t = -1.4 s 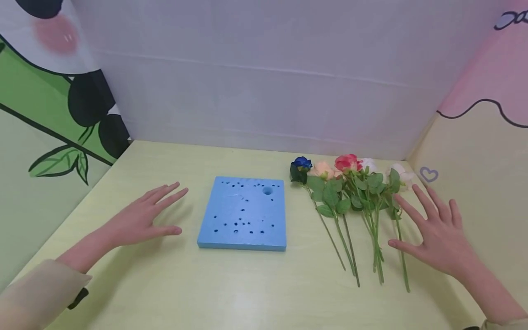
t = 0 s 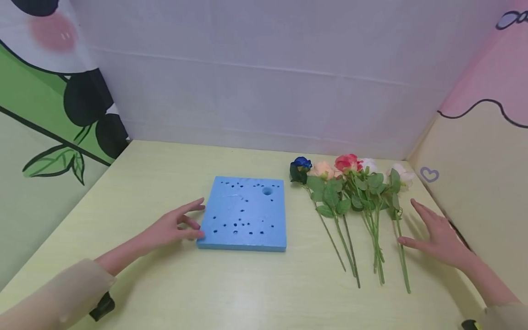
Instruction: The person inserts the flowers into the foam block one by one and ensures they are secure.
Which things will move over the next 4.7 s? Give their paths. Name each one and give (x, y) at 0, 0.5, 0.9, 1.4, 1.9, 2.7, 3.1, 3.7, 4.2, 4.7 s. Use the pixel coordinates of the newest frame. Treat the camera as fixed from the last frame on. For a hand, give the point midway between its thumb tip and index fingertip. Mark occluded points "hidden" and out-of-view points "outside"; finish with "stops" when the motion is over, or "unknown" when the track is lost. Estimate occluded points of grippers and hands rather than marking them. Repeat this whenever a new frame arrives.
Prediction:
pale pink rose with leafy stem: (397, 214) (397, 214) (397, 215) (396, 212) (407, 185) (359, 134) (331, 121) (316, 116) (303, 108) (296, 102)
right hand: (397, 217) (392, 219) (390, 219) (391, 215) (398, 193) (351, 154) (321, 147) (303, 141) (290, 141) (281, 136)

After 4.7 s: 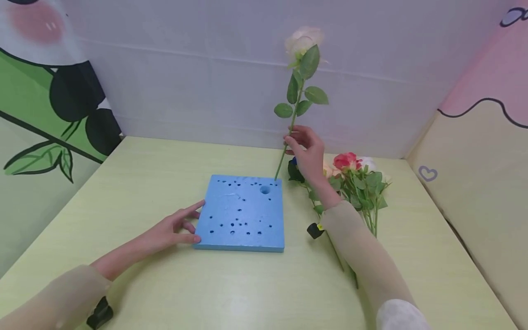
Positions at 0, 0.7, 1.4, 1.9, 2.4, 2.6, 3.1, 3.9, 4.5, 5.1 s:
pale pink rose with leafy stem: (299, 97) (259, 90) (220, 92) (220, 97) (216, 100) (217, 102) (211, 104) (214, 103) (212, 105) (207, 103)
right hand: (280, 133) (244, 126) (211, 130) (212, 134) (209, 140) (209, 143) (207, 145) (206, 146) (203, 147) (202, 154)

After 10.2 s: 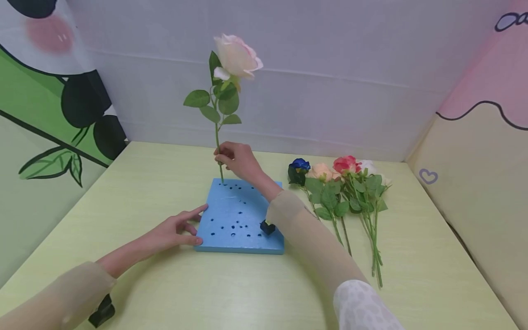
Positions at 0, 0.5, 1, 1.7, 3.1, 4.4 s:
right hand: (209, 157) (211, 159) (212, 166) (213, 166) (219, 160) (331, 180)

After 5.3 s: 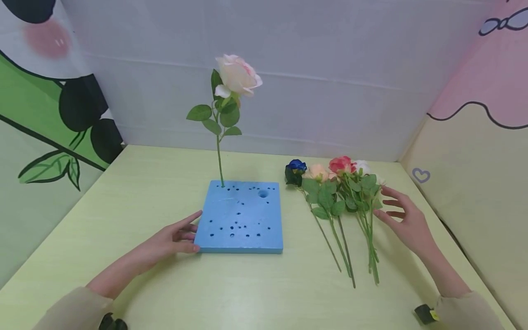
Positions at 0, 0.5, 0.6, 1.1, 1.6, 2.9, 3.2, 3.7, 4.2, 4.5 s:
white rose with leafy stem: (365, 210) (365, 210) (365, 210) (365, 210) (365, 210) (370, 196) (370, 183) (361, 159) (342, 144) (328, 134)
right hand: (369, 199) (365, 212) (363, 214) (358, 224) (359, 227) (366, 217) (364, 208) (350, 193) (330, 178) (314, 171)

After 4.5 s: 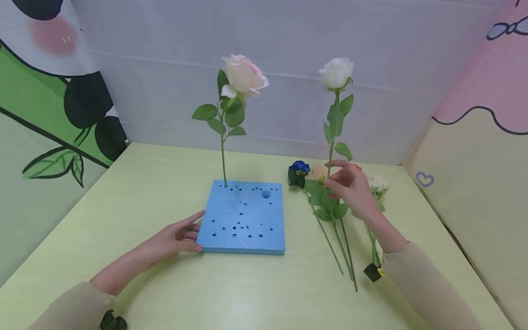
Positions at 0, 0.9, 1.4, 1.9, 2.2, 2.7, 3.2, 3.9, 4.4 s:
white rose with leafy stem: (332, 137) (299, 115) (284, 110) (270, 109) (265, 111) (258, 115) (258, 115) (252, 121) (255, 121)
right hand: (318, 173) (279, 153) (263, 146) (250, 145) (244, 147) (238, 149) (237, 149) (234, 156) (234, 157)

